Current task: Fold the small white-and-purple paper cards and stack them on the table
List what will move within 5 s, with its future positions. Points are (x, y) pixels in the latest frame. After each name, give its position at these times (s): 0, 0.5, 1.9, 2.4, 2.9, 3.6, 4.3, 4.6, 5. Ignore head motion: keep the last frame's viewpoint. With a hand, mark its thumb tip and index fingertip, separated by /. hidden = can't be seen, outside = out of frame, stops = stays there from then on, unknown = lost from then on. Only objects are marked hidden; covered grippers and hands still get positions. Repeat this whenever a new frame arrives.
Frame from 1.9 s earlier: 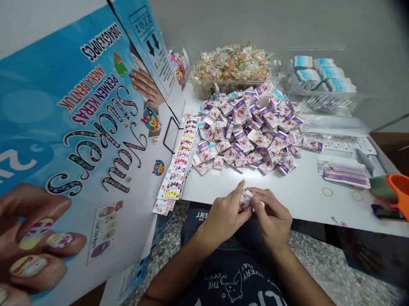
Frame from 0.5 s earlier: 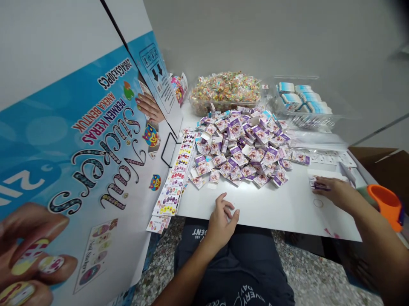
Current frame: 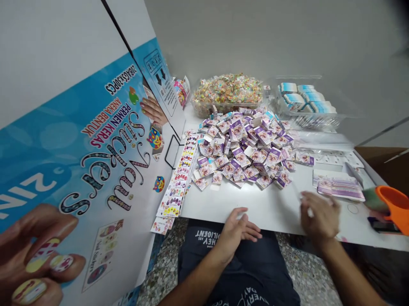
white-and-purple paper card: (307, 202) (236, 221) (235, 236) (242, 226) (246, 221) (243, 219) hidden hidden hidden
white-and-purple paper card: hidden hidden hidden hidden hidden hidden hidden (323, 186) (304, 191)
left hand: (244, 211)/(245, 209) (244, 215)/(249, 214) (232, 221)/(239, 221) (244, 216)/(247, 217) (247, 218)/(252, 212) (244, 215)/(248, 208) (242, 217)/(242, 214) (243, 216)/(243, 215) (248, 217)/(251, 219)
right hand: (295, 205)/(294, 206) (242, 242)/(236, 236) (245, 235)/(237, 224) (248, 216)/(246, 206) (251, 211)/(247, 207) (249, 223)/(245, 208) (319, 173)/(322, 169) (314, 190)/(322, 185) (305, 204)/(301, 201)

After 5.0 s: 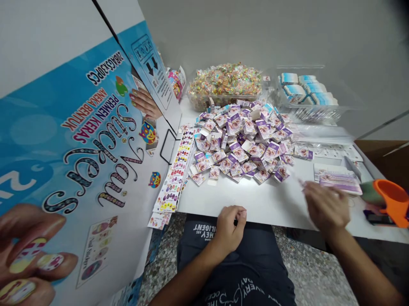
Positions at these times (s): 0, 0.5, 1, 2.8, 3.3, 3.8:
white-and-purple paper card: (303, 186) (239, 236) (249, 237) (240, 229) (245, 197) (192, 159)
left hand: (245, 212)/(249, 215) (244, 231)/(247, 237) (251, 221)/(255, 235) (245, 210)/(244, 215) (232, 201)/(241, 204) (243, 204)/(243, 205)
right hand: (304, 199)/(300, 197) (247, 247)/(243, 229) (249, 232)/(243, 230) (247, 225)/(242, 215) (259, 198)/(257, 191) (313, 184)/(323, 176)

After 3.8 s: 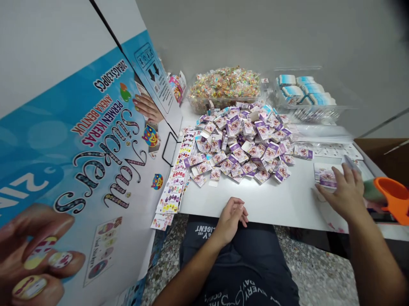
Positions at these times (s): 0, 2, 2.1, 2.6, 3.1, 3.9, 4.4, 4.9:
white-and-purple paper card: (329, 178) (246, 226) (243, 224) (242, 222) (243, 225) (243, 224) (242, 227) (245, 213)
left hand: (244, 204)/(244, 205) (251, 209)/(260, 222) (254, 210)/(258, 218) (259, 219)/(255, 222) (254, 225)/(258, 226) (243, 201)/(250, 210) (240, 208)/(247, 217) (245, 206)/(247, 205)
right hand: (313, 183)/(324, 175) (250, 230)/(247, 209) (252, 228)/(247, 208) (252, 225)/(250, 218) (253, 222)/(249, 223) (245, 216)/(239, 208) (248, 221)/(244, 221) (255, 207)/(252, 201)

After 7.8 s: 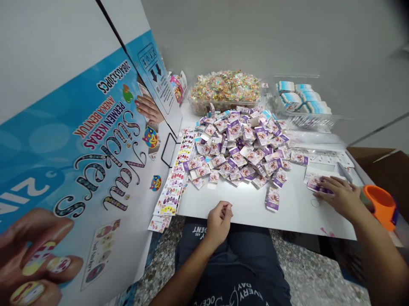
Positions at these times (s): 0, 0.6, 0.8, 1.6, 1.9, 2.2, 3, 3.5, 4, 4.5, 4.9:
white-and-purple paper card: (318, 184) (313, 183) (313, 183) (297, 188) (249, 231) (249, 230) (244, 236) (239, 230) (244, 236) (239, 226) (242, 221)
left hand: (230, 205)/(232, 209) (230, 206)/(233, 210) (231, 206)/(233, 210) (234, 206)/(237, 210) (237, 212)/(259, 255) (236, 217)/(263, 240) (244, 218)/(251, 236) (235, 218)/(241, 221) (248, 224)/(249, 226) (241, 217)/(246, 216) (242, 218)/(247, 213)
right hand: (320, 186)/(319, 188) (303, 187)/(310, 184) (301, 188)/(309, 181) (306, 190)/(312, 181) (264, 221)/(259, 215) (260, 222)/(256, 215) (250, 235)/(249, 232) (242, 233)/(240, 220) (250, 222)/(248, 233) (245, 228)/(241, 214) (248, 215)/(247, 210)

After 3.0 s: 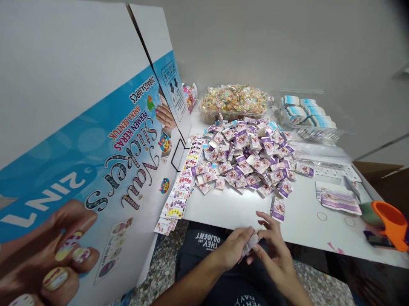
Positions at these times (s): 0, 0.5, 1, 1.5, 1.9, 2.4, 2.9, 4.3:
white-and-purple paper card: (250, 243) (245, 237) (250, 244) (245, 233) (248, 228) (251, 227) (249, 227) (241, 172)
left hand: (250, 225)/(257, 245) (241, 225)/(247, 229) (254, 232)/(255, 234) (247, 224)/(252, 224) (248, 225)/(253, 221) (250, 230)/(251, 214) (247, 231)/(248, 211) (243, 177)/(240, 182)
right hand: (256, 243)/(255, 240) (247, 241)/(247, 226) (256, 230)/(254, 241) (251, 236)/(247, 221) (255, 223)/(253, 218) (257, 219)/(257, 224) (253, 223)/(250, 221) (304, 225)/(304, 222)

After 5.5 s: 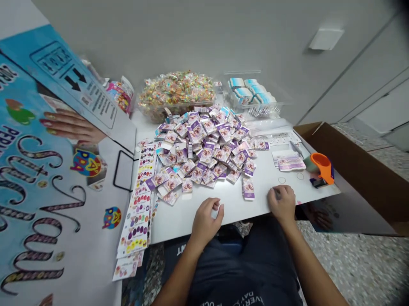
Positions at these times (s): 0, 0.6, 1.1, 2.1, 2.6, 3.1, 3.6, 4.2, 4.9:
white-and-purple paper card: hidden (286, 162) (279, 163) (226, 220) (235, 242) (229, 231) (235, 238) (228, 237) (228, 240)
left hand: (221, 206)/(222, 202) (218, 205)/(221, 203) (219, 205)/(221, 203) (233, 226)/(237, 214) (234, 222)/(240, 244) (225, 209)/(241, 226) (236, 222)/(242, 224) (224, 217)/(233, 224) (228, 214)/(232, 223)
right hand: (273, 189)/(273, 190) (281, 170)/(287, 166) (274, 168)/(281, 162) (236, 223)/(238, 225) (239, 224)/(235, 217) (235, 230)/(231, 220) (232, 231)/(232, 241) (232, 230)/(228, 218) (228, 222)/(230, 227)

